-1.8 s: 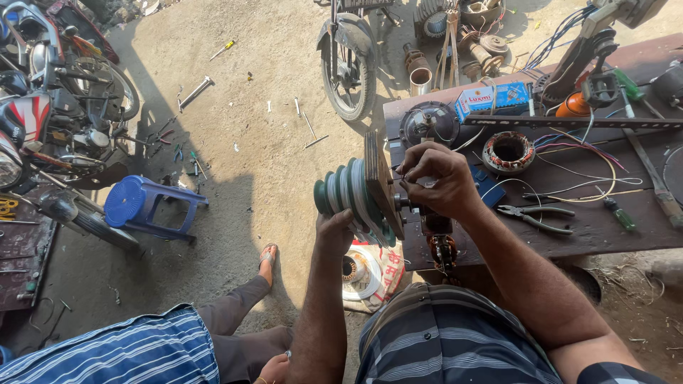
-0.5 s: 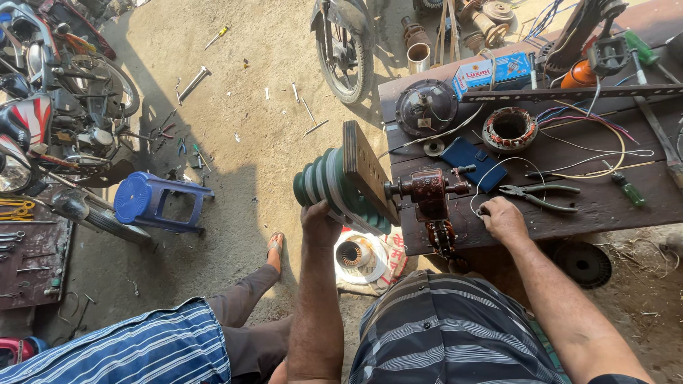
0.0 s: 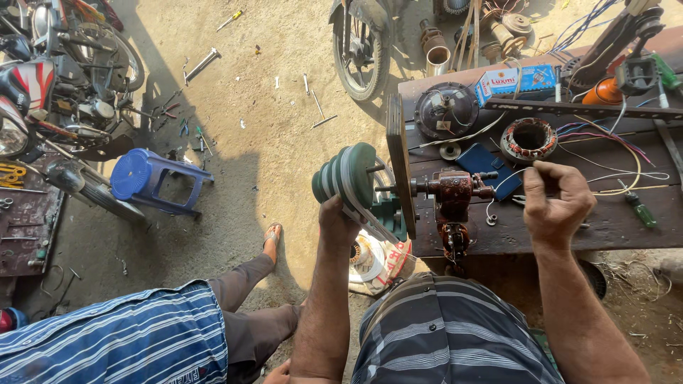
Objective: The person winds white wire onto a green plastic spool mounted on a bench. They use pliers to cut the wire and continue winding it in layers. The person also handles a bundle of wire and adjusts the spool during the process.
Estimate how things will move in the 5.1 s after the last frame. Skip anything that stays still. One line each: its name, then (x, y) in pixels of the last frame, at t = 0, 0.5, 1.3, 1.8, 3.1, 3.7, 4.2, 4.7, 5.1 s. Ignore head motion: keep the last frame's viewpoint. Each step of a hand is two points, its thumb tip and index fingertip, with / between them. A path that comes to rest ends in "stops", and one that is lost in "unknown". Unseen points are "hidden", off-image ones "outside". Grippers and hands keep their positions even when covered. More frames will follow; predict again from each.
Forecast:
large green stepped spool: (346, 178) (345, 181) (325, 205) (312, 229) (355, 169) stops
coil of white wire: (354, 199) (357, 210) (359, 228) (332, 250) (358, 202) (366, 194) stops
wooden bar with holes: (399, 167) (400, 165) (404, 163) (407, 159) (412, 156) (394, 160) (393, 166) (399, 168) (400, 170)
small metal nut and washer: (492, 221) (492, 221) (492, 221) (492, 221) (492, 221) (492, 221) (495, 222) (510, 206) (460, 163)
left hand: (336, 195)/(354, 184) (332, 198)/(352, 195) (321, 208)/(331, 202) (319, 241)/(321, 228) (356, 182)/(370, 173) (363, 178)/(367, 163) stops
right hand: (530, 170)/(535, 168) (404, 193)/(405, 161) (404, 198)/(403, 168) (403, 196)/(402, 164) (408, 192)/(408, 161) (512, 212)/(515, 206) (494, 224)/(496, 215) (511, 203)/(513, 201) (472, 166)/(468, 159)

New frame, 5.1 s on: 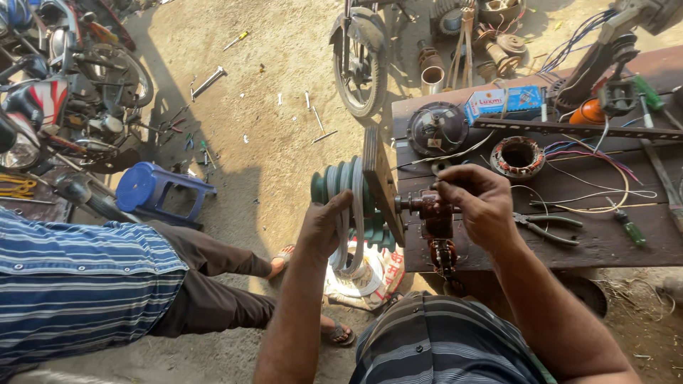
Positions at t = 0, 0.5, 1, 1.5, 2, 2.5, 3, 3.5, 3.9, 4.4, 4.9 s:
small metal nut and washer: (437, 181) (394, 178) hidden hidden hidden hidden hidden hidden hidden hidden hidden
right hand: (444, 185)/(441, 178) (397, 180)/(393, 174) (401, 186)/(391, 177) (402, 181)/(393, 174) (395, 191)/(393, 178) stops

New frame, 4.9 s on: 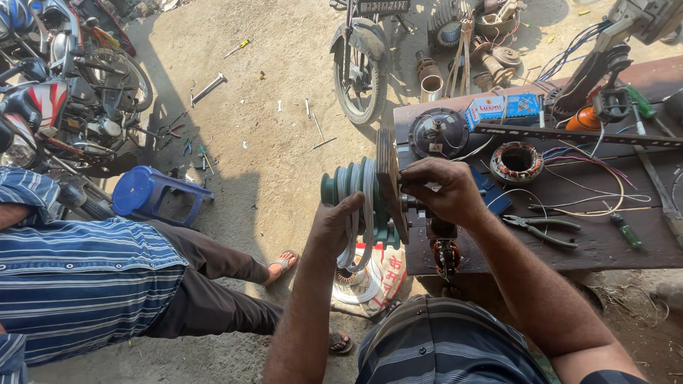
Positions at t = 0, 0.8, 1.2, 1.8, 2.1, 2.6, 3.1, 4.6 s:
large green stepped spool: (349, 186) (350, 185) (349, 184) (347, 187) (343, 193) (338, 195) (334, 197) (362, 193)
left hand: (357, 197)/(361, 187) (359, 196)/(361, 185) (358, 199)/(362, 191) (358, 197)/(362, 186) (358, 203)/(363, 189) (359, 202)/(365, 196) (357, 206)/(365, 201) (362, 206)/(364, 209)
right hand: (404, 190)/(405, 178) (412, 171)/(414, 173) (417, 194)/(408, 185) (398, 174)/(408, 183) (402, 181)/(403, 185) (401, 174)/(399, 190) (401, 181)/(395, 190) (342, 236)/(337, 228)

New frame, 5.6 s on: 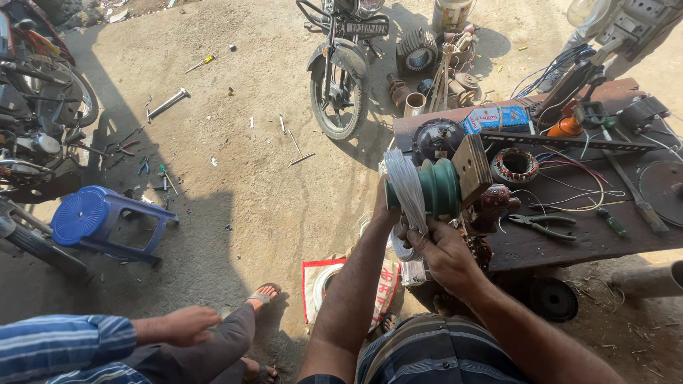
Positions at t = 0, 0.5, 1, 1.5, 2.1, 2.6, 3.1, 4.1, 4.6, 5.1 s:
large green stepped spool: (427, 189) (426, 189) (426, 189) (426, 189) (424, 171) (431, 172) (424, 171) (424, 158) stops
coil of white wire: (404, 203) (380, 240) (348, 264) (365, 308) (451, 295) (467, 296) (455, 293) (413, 292) (416, 287) (424, 286)
wooden bar with holes: (472, 174) (472, 174) (472, 174) (472, 174) (465, 167) (472, 159) (464, 159) (454, 155) (454, 151) (458, 175)
small green stepped half spool: (419, 230) (419, 230) (419, 230) (419, 230) (428, 235) hidden hidden (417, 252) stops
left hand: (410, 182)/(413, 179) (372, 214)/(369, 224) (384, 237)/(381, 209) (454, 243)/(430, 205) (456, 197)/(437, 179) (477, 187)/(469, 182) (472, 185)/(458, 175) (458, 171)/(440, 164) (457, 169)/(434, 160) (465, 177)/(442, 173)
right hand: (410, 232)/(399, 235) (400, 249)/(387, 251) (378, 298)/(374, 298) (403, 334)/(392, 329) (514, 277)/(488, 257) (484, 176)/(484, 159) (478, 165)/(473, 155) (460, 149)/(446, 148) (461, 147)/(447, 147) (473, 153)/(467, 159)

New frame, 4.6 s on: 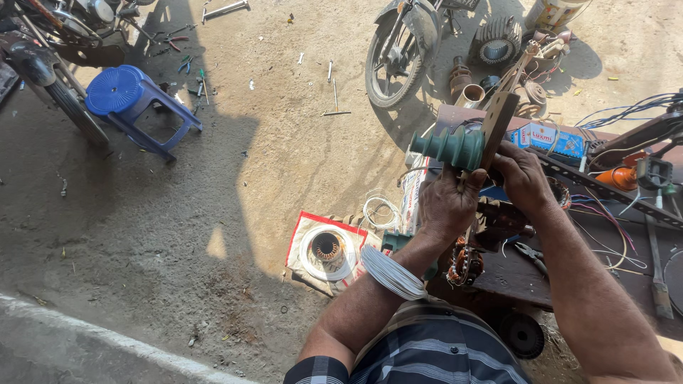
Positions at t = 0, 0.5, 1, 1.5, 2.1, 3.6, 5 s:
large green stepped spool: (450, 147) (450, 153) (442, 155) (438, 155) (446, 158) (440, 163) (437, 162)
coil of white wire: (392, 273) (399, 275) (433, 274) (434, 278) (428, 288) (418, 281) (414, 276)
wooden bar with holes: (488, 155) (483, 181) (488, 169) (485, 168) (493, 161) (487, 160) (483, 161)
dark-handled pliers: (530, 255) (530, 255) (531, 259) (547, 268) (572, 223) (519, 176) (526, 178)
left hand: (483, 174)/(463, 157) (487, 185)/(465, 173) (482, 189)/(463, 180) (479, 189)/(458, 181) (496, 187)/(480, 187) (486, 190)/(476, 186) (479, 193)/(471, 176)
right hand: (496, 154)/(482, 149) (507, 165)/(498, 169) (542, 269)/(555, 269) (559, 285)/(576, 281) (573, 248)/(572, 224) (553, 203)/(549, 177) (546, 209)/(537, 188)

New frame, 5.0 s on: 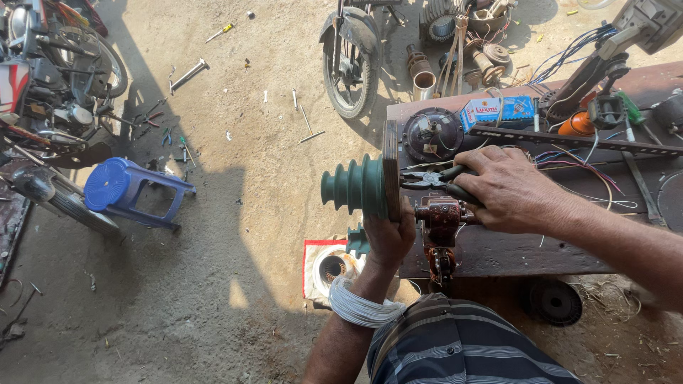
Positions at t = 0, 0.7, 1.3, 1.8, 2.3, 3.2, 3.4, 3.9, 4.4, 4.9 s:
large green stepped spool: (356, 187) (353, 188) (358, 190) (338, 194) (335, 193) (372, 193) stops
coil of white wire: (363, 302) (361, 303) (361, 302) (359, 310) (366, 314) (280, 349) (254, 362) (264, 328) (270, 278) (247, 277)
wooden bar with holes: (392, 176) (390, 176) (393, 179) (387, 185) (384, 181) (379, 228) stops
dark-handled pliers: (438, 179) (438, 172) (439, 183) (545, 212) (572, 238) (493, 285) hidden hidden hidden hidden
left hand: (405, 203)/(391, 190) (404, 205)/(393, 192) (408, 207)/(389, 190) (416, 213)/(402, 203) (416, 223)/(401, 215) (290, 236)/(308, 241) (290, 254)/(300, 251) (260, 351)/(273, 337) (170, 277)/(176, 258) (114, 231)/(131, 208)
right hand: (462, 204)/(451, 184) (460, 180)/(470, 173) (471, 205)/(459, 183) (542, 237)/(541, 229) (560, 266)/(573, 257) (305, 365)/(299, 351) (278, 378)/(277, 370) (277, 345)/(274, 331) (274, 294)/(276, 289) (241, 279)/(253, 289)

